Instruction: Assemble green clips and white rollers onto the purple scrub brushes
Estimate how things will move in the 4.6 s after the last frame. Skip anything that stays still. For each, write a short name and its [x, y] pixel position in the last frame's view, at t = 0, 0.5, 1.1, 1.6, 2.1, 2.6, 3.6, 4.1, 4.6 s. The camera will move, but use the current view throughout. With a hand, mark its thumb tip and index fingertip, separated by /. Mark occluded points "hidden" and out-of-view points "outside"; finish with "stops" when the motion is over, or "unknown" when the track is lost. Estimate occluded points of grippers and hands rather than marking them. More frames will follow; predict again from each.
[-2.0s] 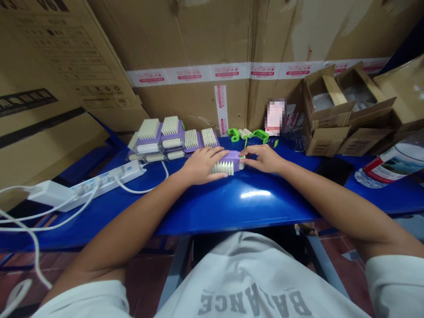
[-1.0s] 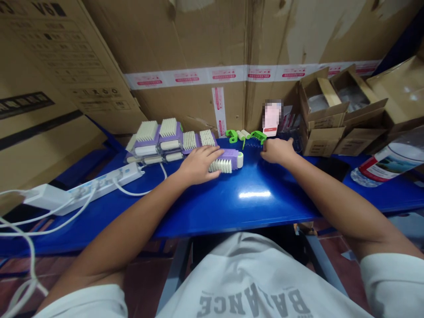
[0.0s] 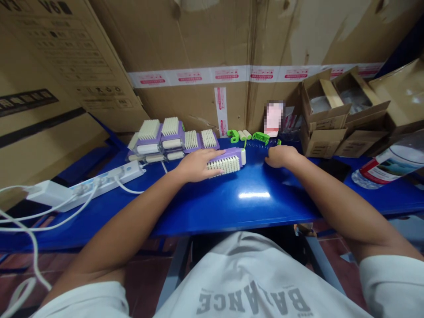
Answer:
purple scrub brush with white roller and green clip: [225, 162] [223, 172] stops
clear plastic roller cover: [273, 166] [263, 164] [272, 166] [268, 165] [274, 163] [271, 164] [267, 165] stops
left hand: [223, 171]/[224, 151] [220, 167]/[220, 165] [221, 184]/[227, 157] [208, 183]/[219, 148] [207, 193]/[220, 168] [213, 186]/[217, 168] [217, 179]/[221, 161] [216, 178]/[220, 161] [217, 175]/[221, 160]
right hand: [266, 159]/[270, 156] [254, 159]/[256, 160] [262, 173]/[275, 160] [266, 180]/[265, 160] [279, 179]/[273, 163] [277, 180]/[267, 163] unknown

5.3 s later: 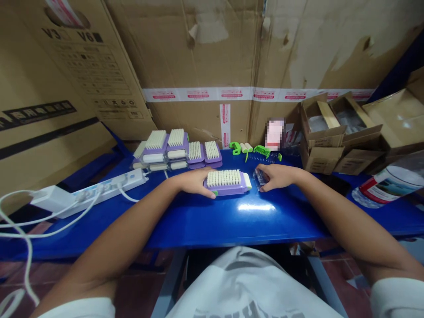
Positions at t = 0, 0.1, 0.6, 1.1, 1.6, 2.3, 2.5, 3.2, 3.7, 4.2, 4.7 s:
right hand: [261, 192]/[257, 176] [259, 192]/[256, 175] [254, 194]/[248, 171] [252, 194]/[248, 176] [250, 193]/[246, 173] stops

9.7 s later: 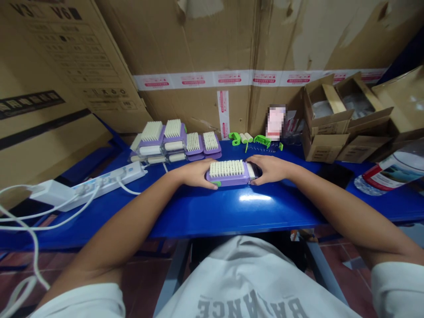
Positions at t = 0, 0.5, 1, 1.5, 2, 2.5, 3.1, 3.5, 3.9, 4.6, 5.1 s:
clear plastic roller cover: [255, 170] [255, 170] [255, 170] [254, 170] [254, 169] [254, 170] [254, 170] [253, 170] [252, 170] [243, 189] [235, 187]
left hand: [216, 189]/[222, 168] [216, 189]/[221, 168] [216, 190]/[222, 168] [216, 190]/[222, 167] [216, 190]/[222, 166] [216, 190]/[223, 166] [216, 190]/[223, 165] [215, 190]/[221, 167] [215, 189]/[221, 162] [220, 175]/[218, 148] [226, 193]/[223, 148]
right hand: [250, 185]/[244, 164] [250, 185]/[244, 166] [251, 185]/[244, 166] [250, 185]/[244, 167] [250, 185]/[244, 168] [249, 185]/[244, 169] [249, 184]/[244, 168] [248, 184]/[242, 166] [257, 188]/[242, 158] [253, 193]/[235, 161] [244, 195]/[230, 160]

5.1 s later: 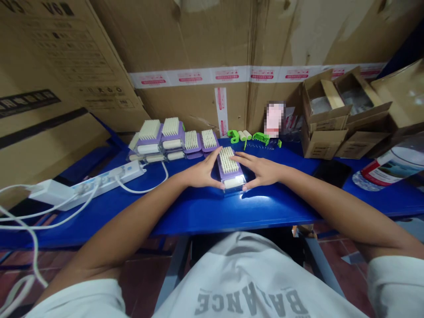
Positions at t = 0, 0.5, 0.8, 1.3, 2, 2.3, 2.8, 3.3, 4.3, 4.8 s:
purple scrub brush with white roller and green clip: [231, 168] [230, 167] [230, 168] [230, 167] [230, 168] [228, 169] [214, 177] [221, 170] [150, 140] [117, 127]
clear plastic roller cover: [234, 185] [234, 183] [234, 184] [234, 183] [234, 184] [231, 187] [202, 196] [208, 191] hidden hidden
left hand: [224, 190]/[221, 146] [225, 188]/[224, 149] [225, 188]/[224, 149] [225, 188]/[224, 149] [225, 187]/[225, 150] [224, 187]/[226, 152] [223, 184]/[224, 161] [222, 179]/[223, 152] unknown
right hand: [242, 193]/[229, 158] [243, 190]/[232, 157] [242, 190]/[232, 158] [242, 189]/[231, 157] [241, 189]/[231, 158] [243, 192]/[231, 161] [242, 202]/[223, 178] [244, 173]/[252, 174] [244, 176]/[250, 176] [243, 177]/[250, 177]

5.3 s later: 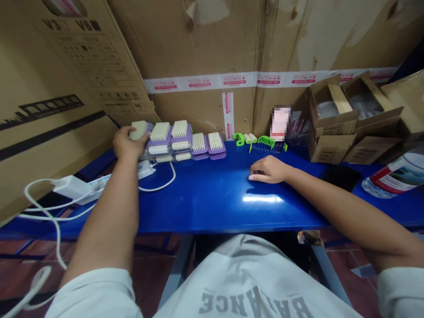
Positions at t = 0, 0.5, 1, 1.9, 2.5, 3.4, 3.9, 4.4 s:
purple scrub brush: [215, 143] [215, 143] [215, 143] [215, 143] [215, 143] [220, 153] [232, 185] [231, 184]
left hand: [151, 133]/[138, 132] [139, 127]/[138, 132] unknown

